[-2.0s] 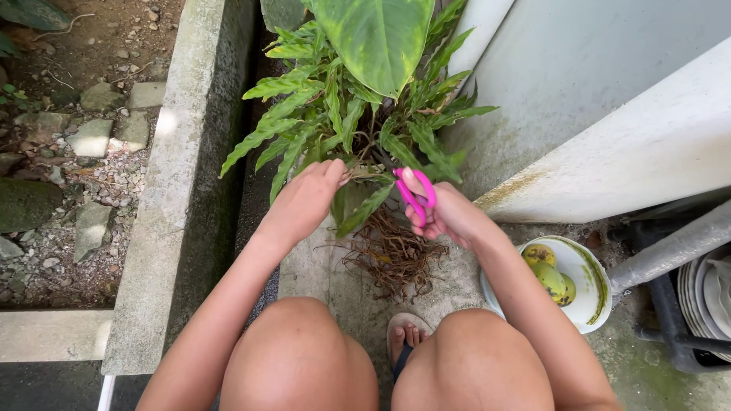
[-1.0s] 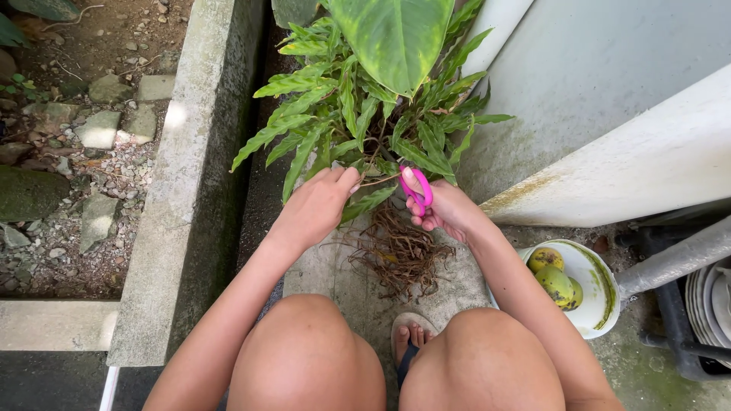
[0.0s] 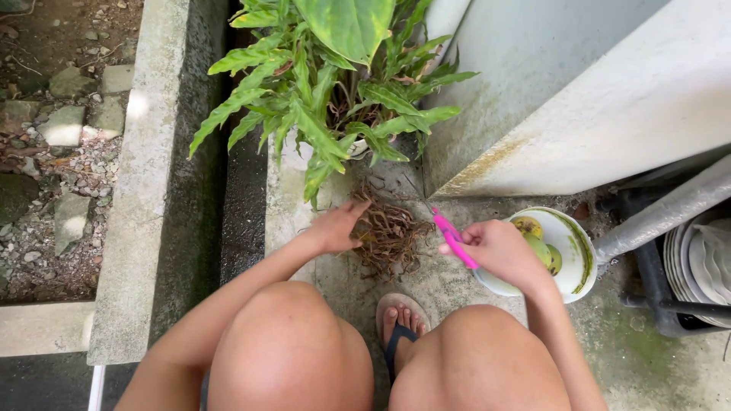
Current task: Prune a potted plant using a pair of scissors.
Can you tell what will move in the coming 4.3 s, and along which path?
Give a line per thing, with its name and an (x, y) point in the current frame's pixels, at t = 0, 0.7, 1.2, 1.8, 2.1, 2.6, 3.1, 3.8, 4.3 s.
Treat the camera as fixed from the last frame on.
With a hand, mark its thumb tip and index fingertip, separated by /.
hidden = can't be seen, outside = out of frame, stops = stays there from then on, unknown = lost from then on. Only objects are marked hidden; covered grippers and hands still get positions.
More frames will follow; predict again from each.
pink-handled scissors: (441, 221) (445, 217) (440, 215) (436, 208) (431, 211) (413, 189) (399, 181) (384, 189) (397, 207)
thin dried leaf strip: hidden hidden hidden (391, 163) (380, 182) hidden hidden hidden hidden
left hand: (366, 238)/(370, 203) (401, 122)/(396, 128) (356, 174)/(354, 181) (374, 149)/(373, 145) (376, 144)/(383, 152) (355, 145)/(362, 148) (350, 154)/(345, 158) (349, 166)/(353, 171) (331, 233)/(305, 209)
right hand: (441, 251)/(473, 263) (444, 242)/(472, 260) (440, 238)/(468, 255) (434, 229)/(457, 252) (432, 225)/(445, 246) (431, 186)/(415, 220) (413, 179)/(399, 210) (380, 200)/(384, 220) (397, 220)/(398, 239)

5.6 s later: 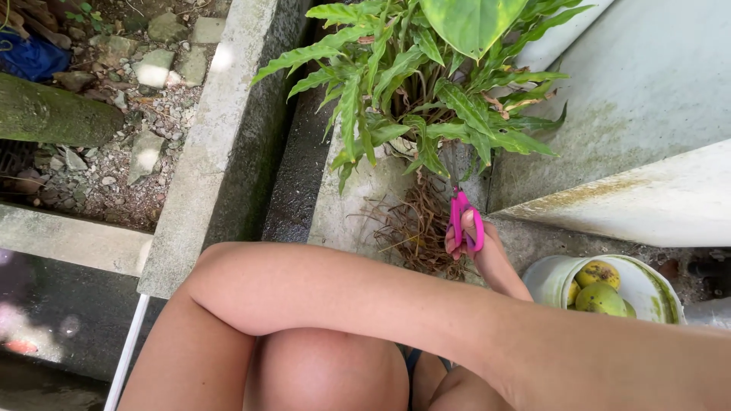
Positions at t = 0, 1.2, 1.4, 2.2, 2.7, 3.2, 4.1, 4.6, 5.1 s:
pink-handled scissors: (459, 199) (448, 196) (439, 186) (452, 202) (442, 193) (431, 172) (456, 197) (449, 183) (437, 176)
curled dried stem: hidden (411, 101) (403, 83) (408, 170) (397, 145) (393, 146) hidden hidden hidden
left hand: outside/(619, 382) (400, 115)/(403, 109) (394, 95)/(391, 94) (389, 178)/(391, 173) (394, 165)/(398, 161) (386, 170)/(397, 162) (396, 116)/(400, 110) (392, 122)/(398, 112) (396, 129)/(402, 126)
right hand: (474, 209)/(451, 234) (458, 214)/(439, 238) (462, 196)/(436, 221) (460, 212)/(455, 242) (451, 208)/(442, 238) (435, 185)/(435, 212) (467, 206)/(457, 240) (466, 181)/(442, 217) (459, 177)/(436, 207)

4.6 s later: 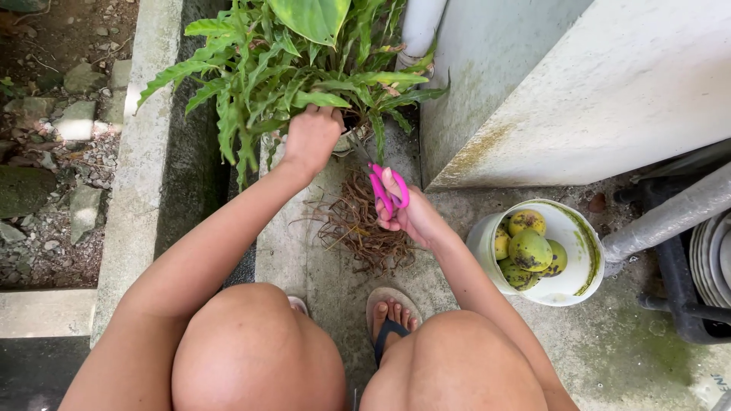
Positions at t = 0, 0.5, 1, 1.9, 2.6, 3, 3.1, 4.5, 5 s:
pink-handled scissors: (378, 175) (367, 171) (400, 210) (381, 161) (385, 160) (375, 177) (372, 176) (421, 229) (434, 239)
left hand: (323, 131)/(326, 120) (327, 136)/(332, 133) (341, 234)/(352, 220) (318, 161)/(316, 154) (327, 136)/(336, 113) (313, 163)/(317, 143) (313, 164)/(317, 143) (374, 173)/(378, 167) (392, 96)/(391, 79)
right hand: (391, 170)/(382, 208) (385, 167)/(375, 201) (406, 214)/(405, 243) (393, 165)/(391, 199) (400, 160)/(397, 197) (384, 179)/(388, 213) (382, 178)/(387, 212) (431, 239)/(436, 265) (446, 252)/(444, 276)

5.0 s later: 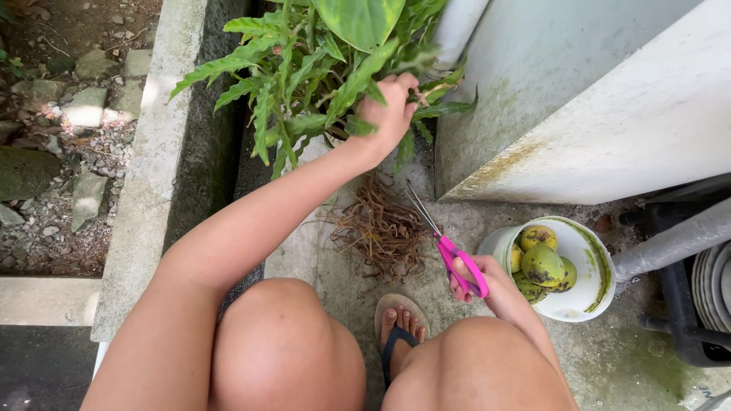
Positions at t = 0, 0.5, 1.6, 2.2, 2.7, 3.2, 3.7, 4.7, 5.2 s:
pink-handled scissors: (445, 245) (462, 222) (413, 158) (435, 165) (406, 150) (403, 152) (467, 234) (423, 227) (425, 246)
withered tan leaf: (420, 96) (399, 93) (385, 91) (385, 94) (383, 94) (385, 96) (395, 223) hidden hidden
left hand: (414, 102)/(414, 84) (387, 97)/(395, 76) (376, 104)/(381, 78) (374, 103)/(373, 95) (374, 100)/(374, 94) (378, 101)/(380, 90) (381, 240)/(394, 202) (368, 149)/(343, 146) (385, 239)/(380, 236)
right hand: (459, 259)/(453, 283) (464, 251)/(461, 266) (432, 157)/(413, 197) (447, 173)/(436, 212) (428, 144)/(409, 186) (416, 146)/(409, 182) (462, 247)/(480, 276) (417, 239)/(441, 267) (416, 263)/(443, 295)

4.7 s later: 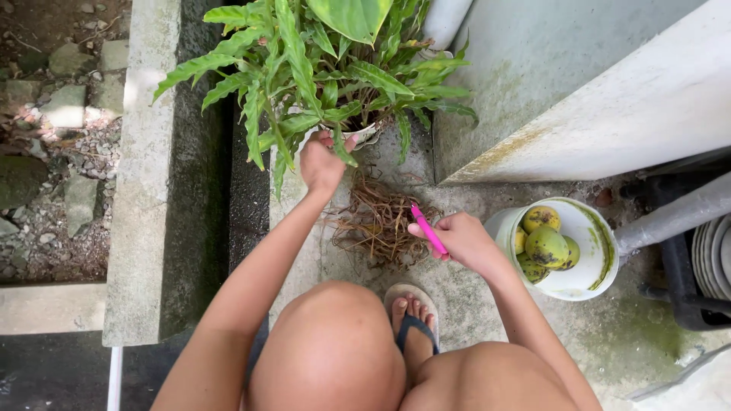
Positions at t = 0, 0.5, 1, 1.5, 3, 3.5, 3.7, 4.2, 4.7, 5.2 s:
pink-handled scissors: (418, 216) (422, 235) (436, 229) (448, 220) (459, 228) (440, 249) (441, 247) (468, 207) (456, 210) (423, 213)
left hand: (355, 138)/(329, 137) (381, 229)/(375, 226) (385, 117)/(380, 128) (385, 232)/(375, 199) (396, 205)/(388, 205) (375, 287)/(363, 274) (388, 277)/(379, 269) (401, 124)/(394, 127) (342, 134)/(331, 126) (315, 108)/(314, 121)
right hand: (413, 228)/(439, 253) (414, 253)/(443, 281) (429, 248)/(460, 266) (444, 239)/(476, 253) (461, 252)/(486, 266) (440, 270)/(470, 282) (441, 268)/(471, 282) (464, 227)/(492, 250) (451, 230)/(481, 250) (419, 235)/(450, 250)

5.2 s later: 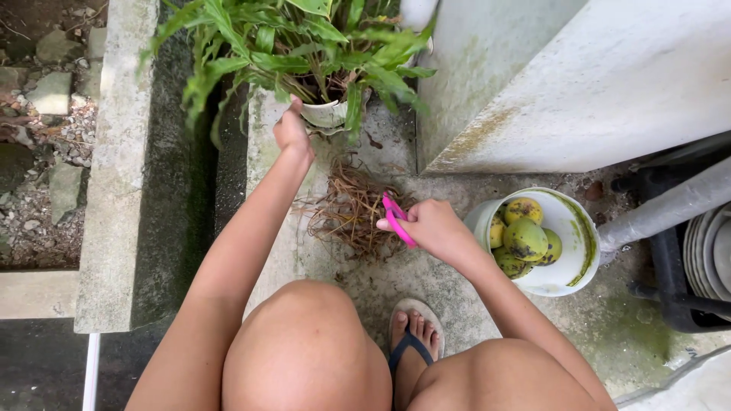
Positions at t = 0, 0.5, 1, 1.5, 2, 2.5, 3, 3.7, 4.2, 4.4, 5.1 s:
pink-handled scissors: (388, 203) (380, 187) (402, 123) (417, 136) (414, 147) (419, 145) (387, 129) (375, 168) (376, 163) (403, 125) (403, 141)
small dried leaf piece: hidden hidden hidden hidden hidden hidden (320, 150) (326, 233) hidden hidden hidden
left hand: (294, 95)/(295, 110) (295, 112)/(300, 124) (335, 95)/(340, 60) (352, 129)/(361, 97) (350, 56)/(346, 57) (344, 45)/(334, 51) (312, 127)/(313, 134) (332, 217)/(332, 218) (342, 189)/(337, 191) (332, 122)/(333, 107) (316, 98)/(331, 98)
right hand: (382, 225)/(416, 242) (372, 206)/(406, 226) (390, 150)/(420, 176) (409, 163)/(429, 193) (410, 170)/(428, 202) (414, 169)/(430, 202) (400, 126)/(396, 173) (379, 171)/(390, 204) (378, 178)/(401, 202) (400, 136)/(414, 167) (406, 149)/(415, 184)

